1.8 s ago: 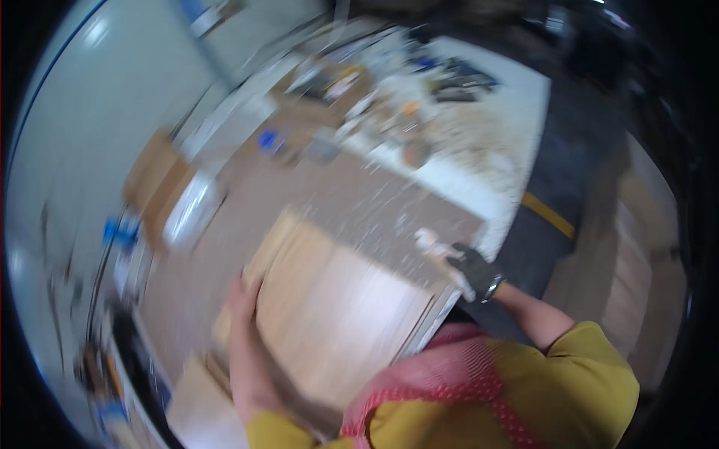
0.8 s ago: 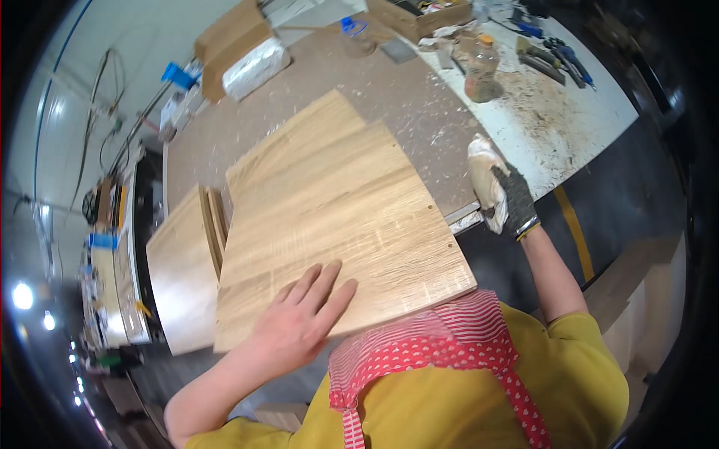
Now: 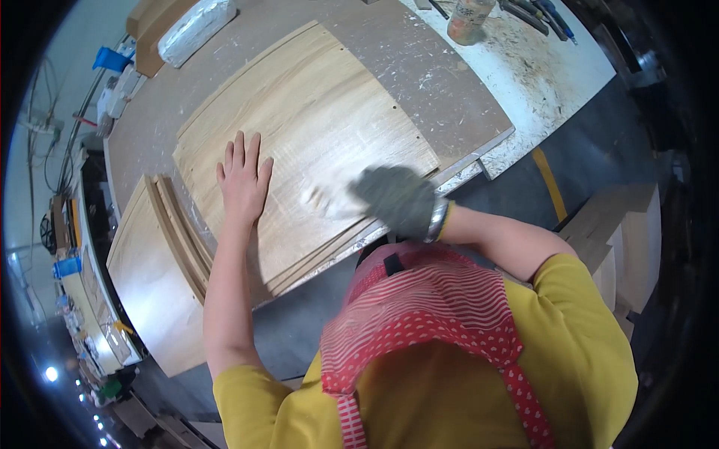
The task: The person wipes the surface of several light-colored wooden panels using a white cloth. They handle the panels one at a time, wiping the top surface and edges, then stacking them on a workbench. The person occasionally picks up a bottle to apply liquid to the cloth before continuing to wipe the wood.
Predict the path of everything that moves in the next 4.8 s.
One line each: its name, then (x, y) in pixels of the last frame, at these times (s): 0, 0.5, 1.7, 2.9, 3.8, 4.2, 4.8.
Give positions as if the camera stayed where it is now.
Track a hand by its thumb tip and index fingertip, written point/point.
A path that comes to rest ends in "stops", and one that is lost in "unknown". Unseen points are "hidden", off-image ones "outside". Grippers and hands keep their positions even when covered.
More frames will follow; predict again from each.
white wiping cloth: (333, 202) (357, 188) (296, 12) (169, 181) (270, 38) (194, 103) (239, 58)
left hand: (269, 162)/(255, 136) (272, 161)/(258, 136) (339, 150)/(317, 118) (354, 153)/(340, 130) (242, 110)/(219, 100) (199, 118)/(193, 111) (194, 121)/(180, 110)
right hand: (380, 194)/(365, 181) (389, 199)/(385, 184) (285, 33)/(281, 29) (169, 176)/(174, 169) (276, 44)/(281, 32) (205, 103)/(199, 102) (250, 64)/(239, 60)

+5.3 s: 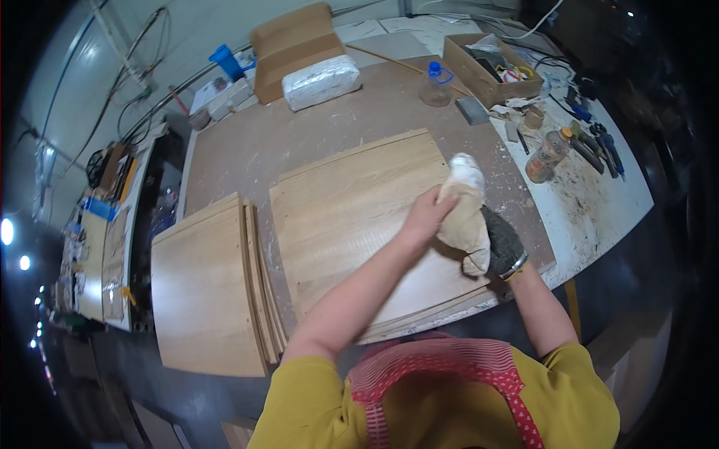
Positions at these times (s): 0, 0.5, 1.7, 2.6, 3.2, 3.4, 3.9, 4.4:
white wiping cloth: (464, 213) (559, 237) (562, 215) (578, 255) (366, 141) (283, 169) (351, 131) (452, 113)
plastic bottle with orange cap: (548, 156) (548, 156) (521, 163) (551, 148) stops
left hand: (453, 193)/(456, 193) (515, 184)/(505, 172) (520, 171)/(540, 169) (550, 165)/(536, 132) (362, 247)/(350, 222) (359, 249)/(347, 226) stops
right hand: (470, 236)/(474, 206) (570, 232)/(560, 217) (560, 214)/(555, 207) (579, 260)/(579, 243) (357, 166)/(350, 157) (293, 187)/(290, 180) (350, 151)/(345, 148) (437, 121)/(438, 121)

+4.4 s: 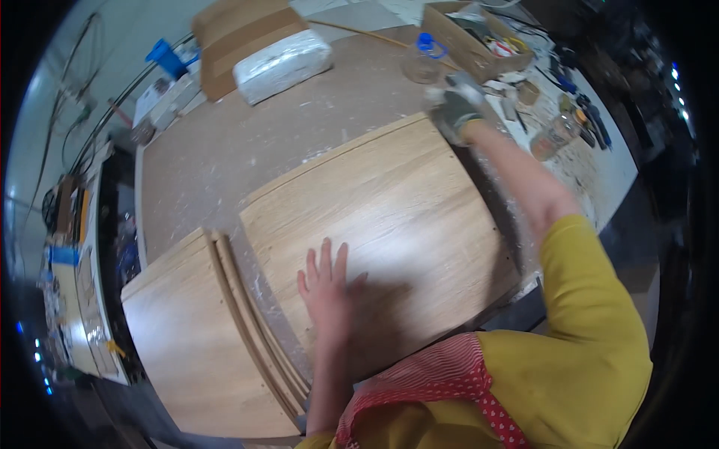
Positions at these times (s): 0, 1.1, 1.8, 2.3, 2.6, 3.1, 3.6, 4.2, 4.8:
white wiping cloth: (452, 94) (285, 305) (309, 369) (459, 240) (338, 340) (420, 292) (535, 229) (413, 100) (529, 242)
light wooden panel: (380, 241) (376, 236) (371, 254) (379, 275) (386, 250) (387, 252) (386, 255) (382, 241) (390, 202)
left hand: (364, 274)/(345, 244) (424, 300)/(415, 275) (440, 303)/(431, 280) (315, 288)/(301, 269) (333, 254)/(312, 230) (317, 269)/(303, 245) (333, 207)/(318, 178) (360, 149)/(340, 150) (384, 88)/(343, 96)
right hand: (434, 103)/(434, 103) (304, 293)/(295, 292) (345, 366)/(330, 368) (474, 254)/(465, 234) (365, 372)/(363, 370) (438, 326)/(429, 316) (532, 258)/(537, 241) (421, 107)/(417, 100) (513, 237)/(513, 233)

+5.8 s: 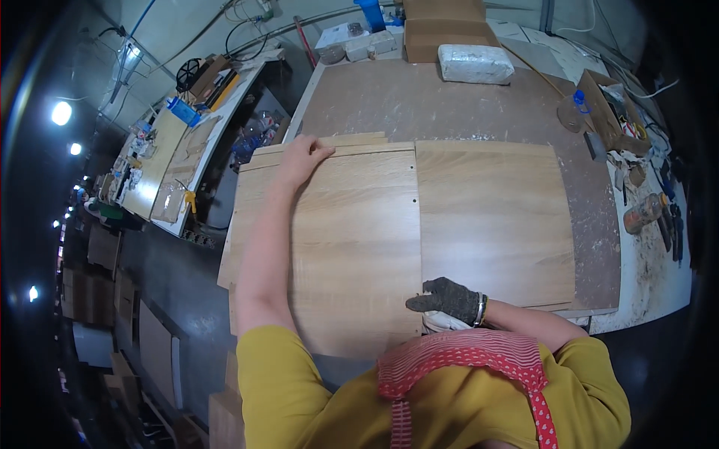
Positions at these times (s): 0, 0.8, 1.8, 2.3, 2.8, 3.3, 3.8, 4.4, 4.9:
white wiping cloth: (443, 321) (530, 186) (409, 144) (490, 123) (533, 127) (550, 186) (556, 199) (540, 273) (508, 267)
light wooden panel: (335, 247) (303, 231) (314, 215) stops
light wooden panel: (494, 222) (494, 222) (491, 221) (487, 213) (508, 214) (521, 226) (519, 232) (487, 244) (486, 241)
left hand: (327, 153)/(316, 149) (235, 208)/(221, 193) (503, 293)/(509, 264) (502, 289)/(504, 259) (493, 289)/(499, 256) (475, 224)/(475, 198) (476, 219)/(474, 194) (458, 204)/(448, 175) (463, 205)/(452, 175)
right hand: (423, 313)/(405, 304) (521, 188)/(515, 165) (418, 162)/(412, 159) (484, 141)/(481, 133) (527, 146)/(524, 138) (550, 216)/(549, 209) (557, 226)/(554, 221) (533, 315)/(533, 301) (500, 305)/(502, 292)

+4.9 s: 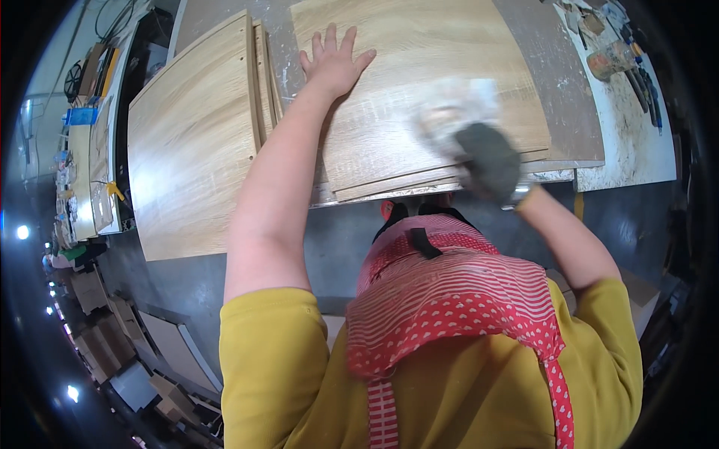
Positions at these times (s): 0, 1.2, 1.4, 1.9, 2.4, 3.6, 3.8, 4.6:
white wiping cloth: (455, 114) (569, 131) (574, 145) (599, 190) (607, 167) (522, 31) (554, 141) (575, 150)
light wooden panel: (418, 90) (435, 64) (432, 24) (575, 105) (463, 106) (444, 72) (451, 72) (432, 92)
left hand: (376, 55)/(352, 28) outside outside (495, 82)/(550, 46) (459, 202)/(485, 174) (471, 76)/(459, 38) (470, 71)/(457, 34) (396, 50)/(387, 23)
right hand: (459, 164)/(457, 148) (567, 141)/(568, 135) (572, 153)/(576, 146) (596, 196)/(608, 180) (615, 172)/(616, 158) (518, 32)/(522, 30) (539, 145)/(543, 135) (569, 195)/(572, 175)

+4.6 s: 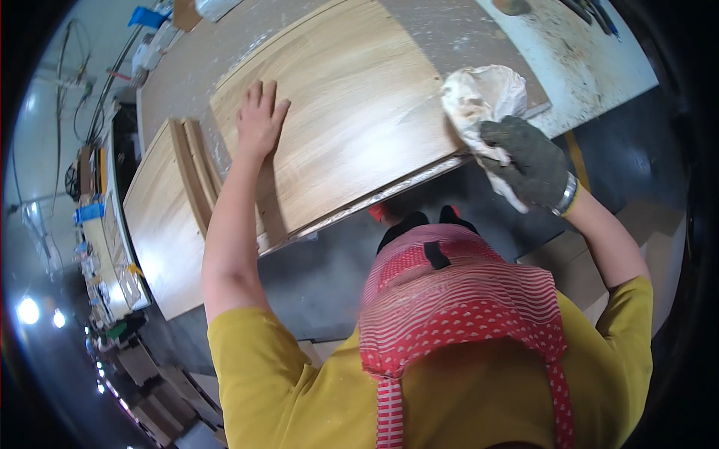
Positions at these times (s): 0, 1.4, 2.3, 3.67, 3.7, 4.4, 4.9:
white wiping cloth: (481, 109) (242, 172) outside (244, 137) (244, 135) (379, 48) (494, 53)
light wooden panel: (337, 118) (309, 108) (318, 104) (283, 116) (285, 113) (330, 91) (330, 91)
left hand: (287, 99)/(273, 78) (368, 141)/(354, 115) (358, 138)/(336, 109) (295, 191)/(257, 182) (296, 190)/(258, 182) (354, 33)/(355, 24) (468, 3)/(476, 18)
right hand: (494, 162)/(487, 139) (275, 164)/(264, 158) outside (266, 160)/(267, 163) (262, 153)/(263, 156) (433, 59)/(426, 50) (517, 68)/(499, 60)

